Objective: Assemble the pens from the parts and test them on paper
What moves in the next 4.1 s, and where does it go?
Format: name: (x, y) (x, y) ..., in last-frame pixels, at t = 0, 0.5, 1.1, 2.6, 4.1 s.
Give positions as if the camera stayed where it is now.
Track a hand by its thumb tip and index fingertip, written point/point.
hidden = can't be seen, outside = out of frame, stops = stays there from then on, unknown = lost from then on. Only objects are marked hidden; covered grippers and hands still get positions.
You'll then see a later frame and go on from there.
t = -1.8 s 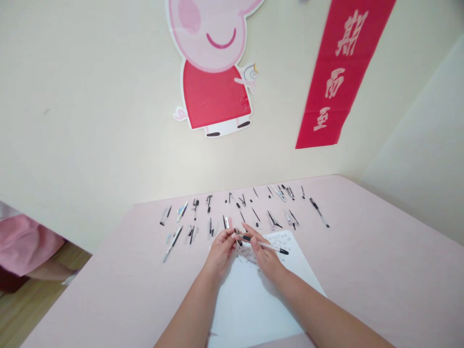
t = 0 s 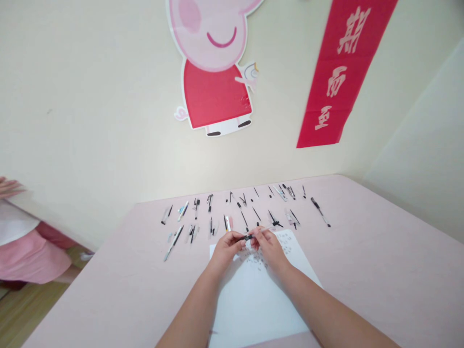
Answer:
clear pen with black grip and end plug: (261, 232) (255, 238) (256, 236) (249, 231) (322, 211)
pen cap with black clip: (242, 239) (240, 240) (240, 239) (232, 228) (314, 202)
left hand: (247, 242)/(244, 240) (248, 243)/(243, 241) (249, 243)/(244, 241) (233, 231)/(228, 225) (243, 240)/(243, 239)
right hand: (254, 230)/(251, 237) (250, 231)/(243, 235) (250, 231)/(243, 239) (258, 233)/(256, 236) (324, 223)/(325, 223)

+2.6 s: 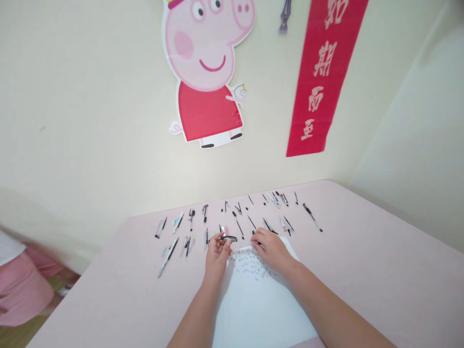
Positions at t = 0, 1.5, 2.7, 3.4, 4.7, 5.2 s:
clear pen with black grip and end plug: (245, 240) (313, 216) stops
pen cap with black clip: (228, 238) (305, 208) stops
clear upper pen barrel with clip: (283, 224) (283, 224) (283, 224) (283, 221) (245, 246) (241, 252)
left hand: (229, 241)/(224, 235) (239, 249)/(239, 249) (239, 252)/(241, 251) (240, 251)/(242, 250) (239, 243)/(240, 240) (234, 240)/(238, 241)
right hand: (254, 242)/(251, 244) (316, 228)/(317, 228) (291, 224)/(291, 225) (282, 226)/(287, 228) (246, 249)/(247, 251) (278, 224)/(275, 221)

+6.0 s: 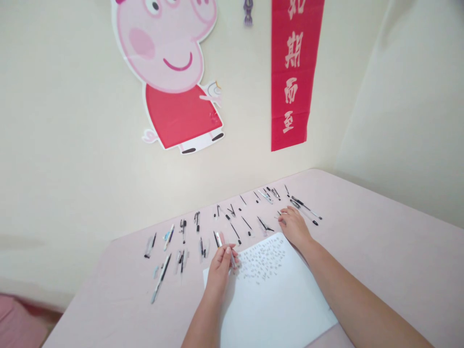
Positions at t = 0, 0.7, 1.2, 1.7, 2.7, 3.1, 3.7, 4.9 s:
small white pen clicker part: hidden hidden (265, 215) (241, 242) (240, 241) hidden hidden hidden
small black pen plunger: (285, 228) (285, 228) (285, 228) (285, 228) (285, 228) hidden hidden (267, 228)
left hand: (231, 248)/(235, 247) (233, 249)/(236, 250) (233, 251)/(237, 249) (238, 254)/(241, 251) stops
right hand: (282, 221)/(279, 222) (282, 220)/(279, 223) (269, 219)/(262, 217) (244, 240)/(242, 240) (244, 242)/(238, 239) (274, 221)/(268, 217) (284, 221)/(284, 220) (258, 225)/(258, 228)

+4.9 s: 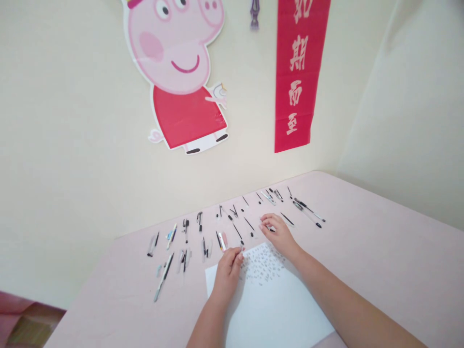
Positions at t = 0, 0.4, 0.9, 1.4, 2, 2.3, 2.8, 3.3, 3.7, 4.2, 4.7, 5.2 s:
clear upper pen barrel with clip: (242, 253) (245, 253) (244, 254) (243, 255) (242, 252) (241, 251) (242, 251) (242, 251) (241, 251) (235, 248) stops
small black pen plunger: (271, 229) (247, 242) (244, 246) (243, 248) hidden hidden hidden hidden hidden hidden hidden hidden
black ink refill: (287, 218) (287, 218) (287, 218) (287, 218) (287, 218) (287, 218) (287, 218) (287, 218) (282, 218) (283, 215) (247, 205) (238, 223)
right hand: (262, 226)/(262, 229) (247, 237)/(246, 240) (245, 241)/(243, 245) (245, 244)/(243, 246) (251, 234)/(249, 235) (277, 221)/(274, 219) (293, 220)/(289, 218) (290, 219)/(289, 220) (291, 219)/(291, 221) (291, 221)/(291, 222) (255, 212)/(258, 216) (241, 226)/(243, 228)

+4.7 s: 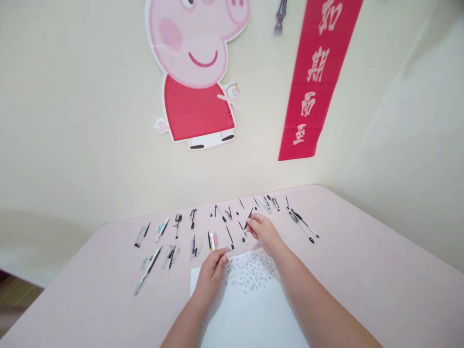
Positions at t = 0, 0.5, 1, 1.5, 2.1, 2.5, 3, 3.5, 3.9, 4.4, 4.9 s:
clear upper pen barrel with clip: (225, 252) (223, 253) (222, 250) (219, 251) (219, 254) (219, 255) (218, 253) (215, 255) stops
black ink refill: (249, 217) (237, 231) (232, 239) (223, 248) (224, 249) (224, 251) stops
small metal spring: hidden hidden hidden hidden hidden hidden (253, 222) (237, 230) (236, 231) (234, 234) (233, 240)
right hand: (251, 218)/(253, 223) (235, 230)/(236, 233) (232, 238)/(233, 240) (227, 245)/(225, 250) (275, 228)/(271, 226) (274, 229)/(272, 230) (254, 224)/(252, 225) (239, 233)/(238, 232) (238, 233)/(237, 232) (237, 235)/(235, 234) (236, 240)/(233, 240)

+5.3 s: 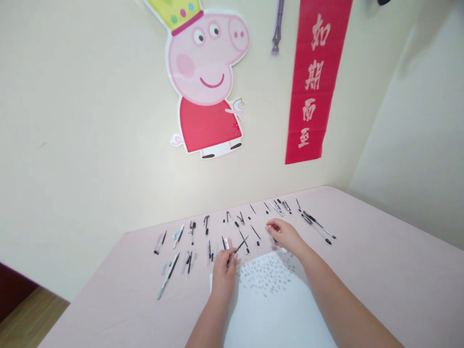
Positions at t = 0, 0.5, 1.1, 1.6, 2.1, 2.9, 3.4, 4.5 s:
clear tapered lower pen barrel: (285, 233) (274, 231) (260, 229) (257, 227) (252, 233) (244, 244) (245, 243) (246, 248)
right hand: (269, 228)/(267, 228) (294, 233)/(293, 231) (261, 225)/(259, 219) (256, 225)/(256, 224) (251, 232)/(250, 230) (244, 243)/(244, 240) (243, 246)/(243, 243) (251, 242)/(253, 247)

